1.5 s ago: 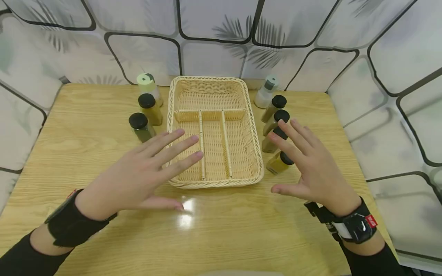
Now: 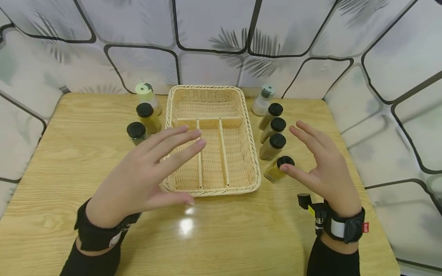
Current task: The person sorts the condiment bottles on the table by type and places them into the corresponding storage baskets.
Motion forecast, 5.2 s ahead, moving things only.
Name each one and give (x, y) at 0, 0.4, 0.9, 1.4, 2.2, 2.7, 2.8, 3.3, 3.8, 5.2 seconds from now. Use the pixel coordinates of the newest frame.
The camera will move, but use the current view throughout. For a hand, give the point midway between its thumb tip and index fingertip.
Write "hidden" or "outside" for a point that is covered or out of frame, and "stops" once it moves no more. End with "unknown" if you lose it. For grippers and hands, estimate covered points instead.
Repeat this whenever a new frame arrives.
left hand: (202, 172) (198, 168) (194, 162) (194, 162) (195, 162) (195, 161) stops
right hand: (284, 150) (283, 148) (282, 150) (280, 155) (275, 159) (272, 162) stops

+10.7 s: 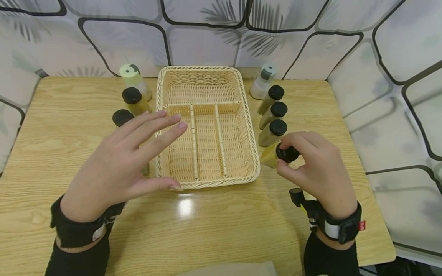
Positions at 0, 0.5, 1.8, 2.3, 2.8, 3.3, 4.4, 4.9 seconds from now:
yellow spice bottle with black cap: (279, 155) (278, 155) (255, 153) (249, 154) (246, 155) (242, 156) (237, 157) (236, 157)
right hand: (282, 155) (283, 155) (261, 156) (255, 157) (251, 158) (247, 159) (239, 161) (237, 161)

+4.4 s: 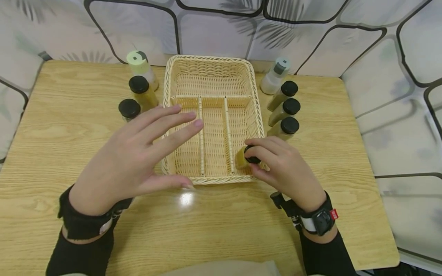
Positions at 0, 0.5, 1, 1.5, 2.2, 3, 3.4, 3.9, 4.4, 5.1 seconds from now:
left hand: (199, 152) (198, 149) (194, 148) (167, 127) (143, 97) (151, 87) (156, 84) (157, 91) (156, 93) (155, 95)
right hand: (248, 160) (247, 160) (242, 162) (240, 161) (240, 158) (239, 162) (239, 162) (237, 161) stops

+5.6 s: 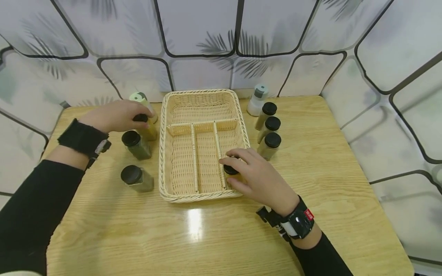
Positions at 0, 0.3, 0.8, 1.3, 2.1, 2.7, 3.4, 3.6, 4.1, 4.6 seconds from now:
yellow spice bottle with black cap: (145, 126) (146, 126) (147, 126) (148, 127) (149, 127) (145, 123) (145, 119) (148, 119) (154, 118) (158, 116)
left hand: (152, 122) (152, 122) (151, 123) (151, 125) (152, 125) (148, 121) (149, 116) (151, 115) (159, 114) (165, 115)

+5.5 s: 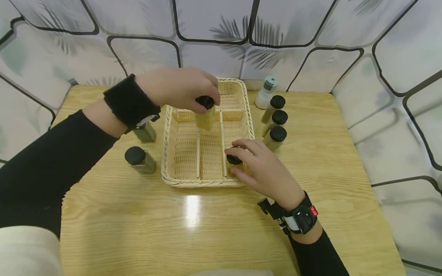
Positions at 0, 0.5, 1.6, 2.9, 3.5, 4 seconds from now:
yellow spice bottle with black cap: (204, 112) (221, 112) (237, 124) (236, 129) stops
left hand: (210, 111) (226, 112) (243, 121) (241, 127) (240, 130) (240, 131)
right hand: (228, 161) (229, 161) (243, 153) (257, 144) (262, 141) (264, 140)

